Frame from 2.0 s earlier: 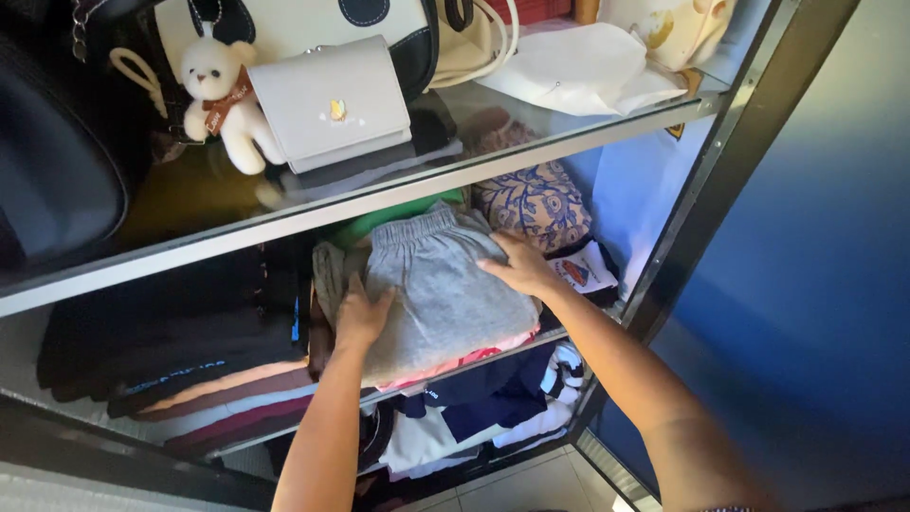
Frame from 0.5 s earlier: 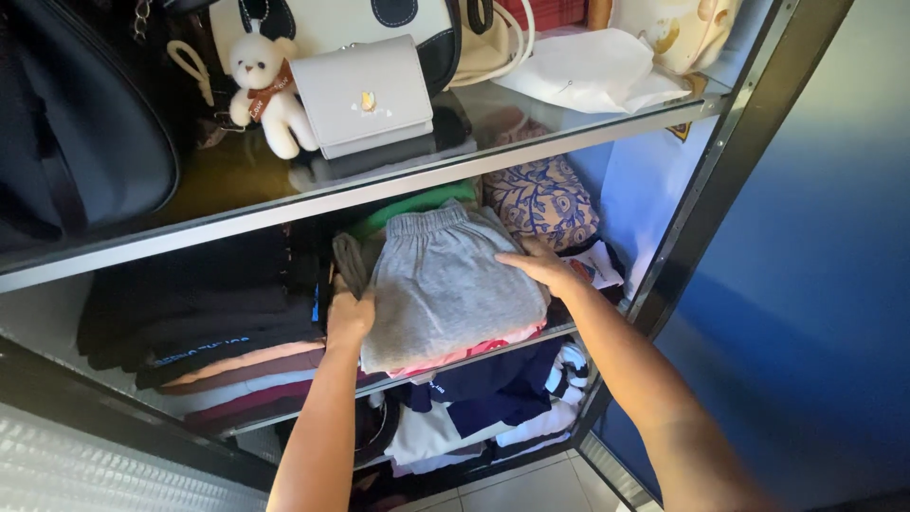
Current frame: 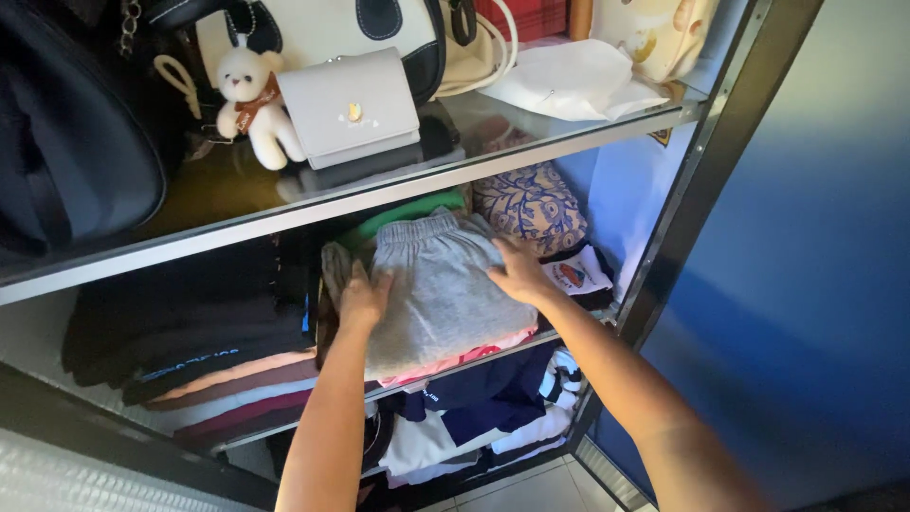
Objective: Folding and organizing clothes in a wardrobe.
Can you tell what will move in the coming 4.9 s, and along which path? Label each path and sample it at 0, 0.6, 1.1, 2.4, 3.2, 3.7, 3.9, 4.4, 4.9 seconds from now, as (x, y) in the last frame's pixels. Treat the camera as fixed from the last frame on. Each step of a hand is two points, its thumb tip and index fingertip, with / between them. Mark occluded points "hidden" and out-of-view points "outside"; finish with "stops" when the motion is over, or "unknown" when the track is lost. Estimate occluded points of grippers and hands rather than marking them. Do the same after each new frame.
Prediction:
grey drawstring pants: (438, 292) (442, 289) (448, 340) (432, 294) (433, 294) (451, 342) (445, 342) (448, 325) (439, 313)
left hand: (388, 272)/(354, 256) (407, 298)/(405, 282) (448, 449)/(460, 392) (388, 289)/(365, 273) (414, 346)/(414, 319) (439, 456)/(430, 406) (421, 448)/(429, 405) (373, 310)/(346, 285) (464, 424)/(413, 301)
right hand: (489, 270)/(496, 237) (479, 280)/(501, 213) (532, 379)/(523, 345) (450, 220)/(458, 216) (490, 283)/(470, 203) (556, 420)/(521, 360) (544, 424)/(520, 388) (549, 350)/(545, 320) (519, 331)/(513, 282)

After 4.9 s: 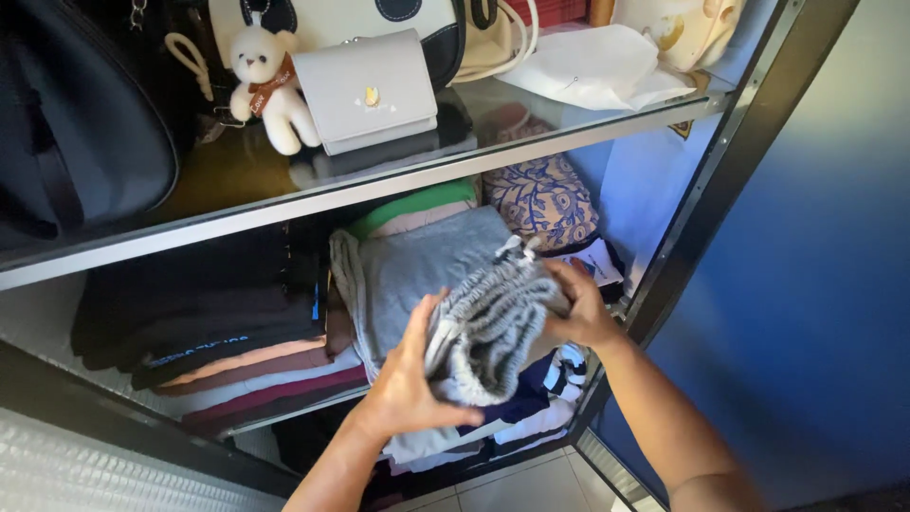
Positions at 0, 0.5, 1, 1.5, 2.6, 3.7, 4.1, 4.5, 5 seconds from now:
grey drawstring pants: (452, 306) (455, 307) (458, 335) (450, 310) (461, 293) (453, 306) (453, 312) (444, 314) (442, 310)
left hand: (479, 419)/(428, 293) (455, 403)/(445, 319) (471, 466)/(453, 406) (387, 304)/(350, 271) (367, 265)/(382, 260) (432, 342)/(400, 266) (454, 388)/(420, 321) (427, 355)/(428, 341) (387, 312)/(368, 296)
right hand: (532, 325)/(527, 276) (535, 359)/(551, 262) (550, 414)/(529, 369) (528, 343)/(526, 300) (487, 243)/(491, 237) (501, 306)/(497, 258) (521, 356)/(501, 296) (512, 418)/(476, 363) (526, 356)/(483, 334)

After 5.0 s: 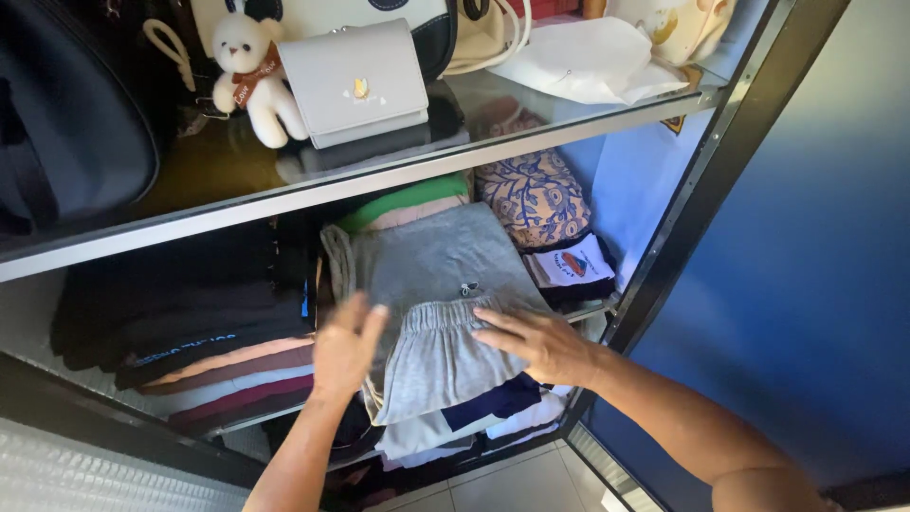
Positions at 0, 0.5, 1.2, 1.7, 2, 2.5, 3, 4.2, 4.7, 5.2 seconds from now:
grey drawstring pants: (438, 310) (442, 301) (434, 250) (429, 250) (427, 250) (431, 249) (435, 254) (454, 277) (447, 269) (483, 247)
left hand: (383, 312)/(363, 296) (366, 274)/(359, 260) (385, 268)/(345, 233) (376, 252)/(340, 246) (377, 251)/(338, 245) (376, 257)/(326, 252) (368, 259)/(345, 258) (387, 302)/(374, 270) (387, 262)/(366, 234) (384, 265)/(337, 236)
right hand: (523, 355)/(479, 334) (509, 343)/(465, 311) (456, 199)/(461, 169) (455, 241)/(457, 206) (473, 225)/(484, 192) (491, 225)/(504, 232) (498, 232)/(503, 228) (525, 236)/(521, 192) (492, 289)/(487, 209) (539, 253)/(538, 223)

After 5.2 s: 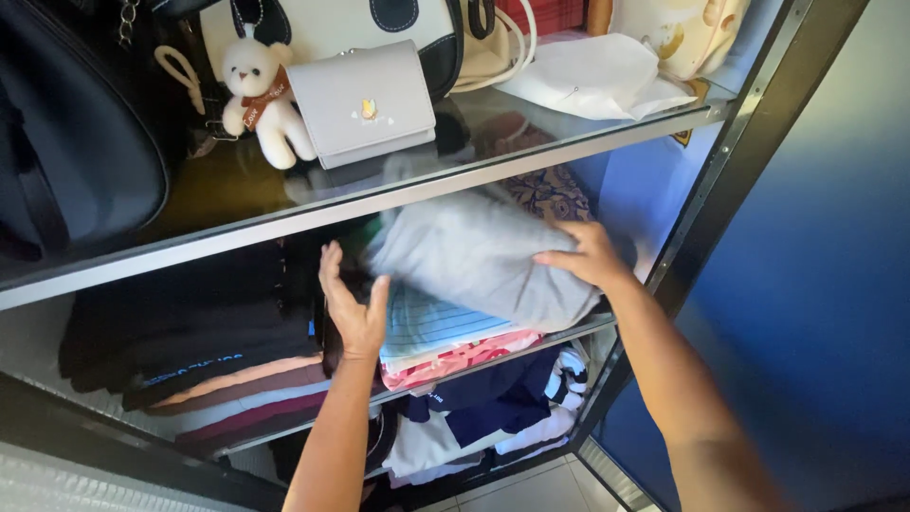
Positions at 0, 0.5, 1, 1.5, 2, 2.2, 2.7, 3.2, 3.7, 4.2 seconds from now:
grey drawstring pants: (483, 256) (558, 205) (544, 170) (534, 197) (541, 181) (537, 195) stops
left hand: (384, 275)/(337, 248) (465, 283)/(438, 249) (472, 282)/(446, 252) stops
right hand: (539, 261)/(538, 231) (597, 226)/(621, 201) (580, 155)/(588, 143) (559, 164)/(574, 159) (515, 156)/(525, 126) (523, 183)/(523, 161) (516, 186)/(516, 157) (511, 188)/(512, 161) (513, 188)/(521, 159) (508, 200)/(520, 169)

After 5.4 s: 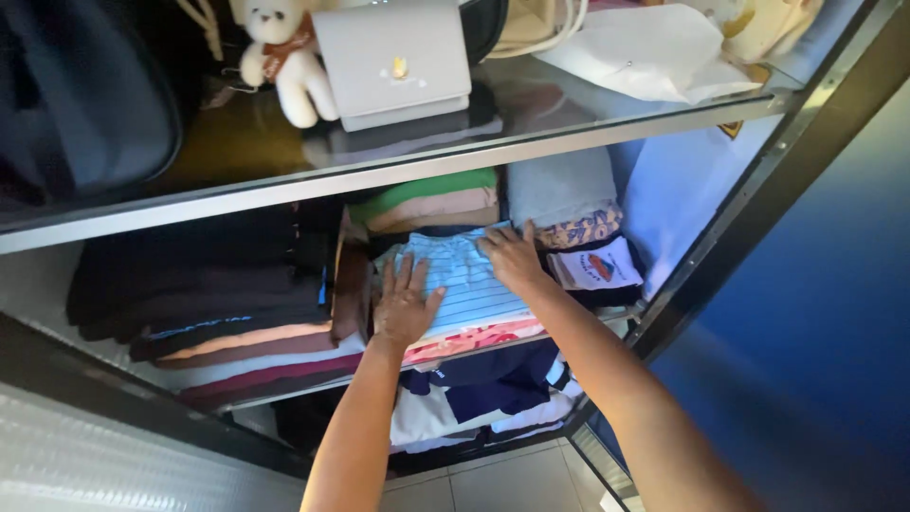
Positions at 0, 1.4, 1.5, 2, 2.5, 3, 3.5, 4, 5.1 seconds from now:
left hand: (443, 290)/(423, 259) (399, 324)/(406, 314) (400, 335)/(401, 332) (405, 335)/(405, 326) (398, 349)/(397, 336) (379, 341)/(384, 334) (372, 326)/(383, 326) (401, 294)/(375, 277) (441, 285)/(421, 255)
right hand: (491, 253)/(479, 240) (522, 302)/(508, 284) (527, 304)/(513, 289) (532, 308)/(529, 302) (544, 304)/(547, 297) (548, 285)/(545, 285) (539, 271)/(534, 276) (510, 269)/(506, 256) (468, 276)/(479, 238)

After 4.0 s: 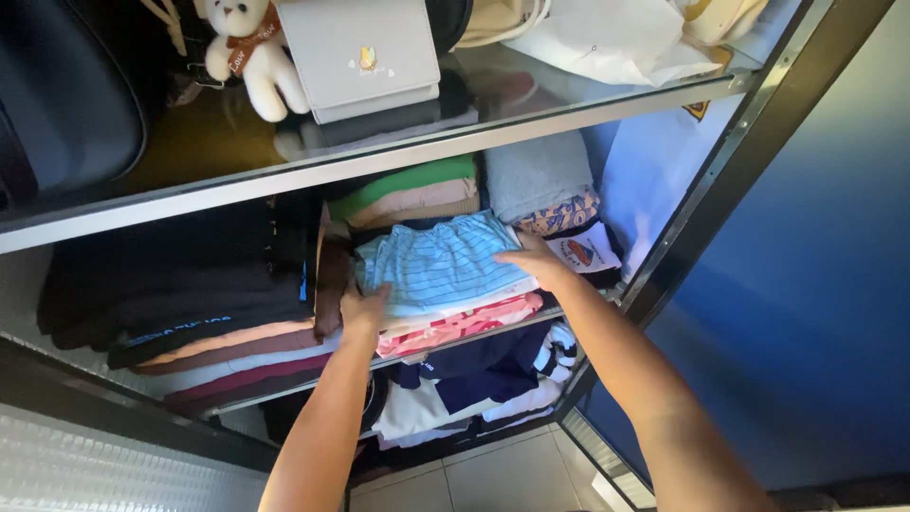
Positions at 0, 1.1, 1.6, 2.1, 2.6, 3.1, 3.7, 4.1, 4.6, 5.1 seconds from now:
left hand: (388, 287)/(361, 271) (428, 276)/(407, 247) (429, 275)/(408, 249) (430, 277)/(408, 250) (429, 277)/(408, 249) (430, 276)/(408, 249) (427, 279)/(406, 251) (389, 215)/(380, 201) (290, 152)/(303, 143) (326, 124)/(313, 97)
right hand: (495, 257)/(492, 245) (454, 267)/(464, 228) (454, 267)/(468, 230) (455, 268)/(469, 230) (455, 269)/(468, 230) (455, 266)/(468, 228) (452, 268)/(466, 229) (464, 215)/(470, 194) (501, 89)/(487, 94) (489, 70)/(484, 88)

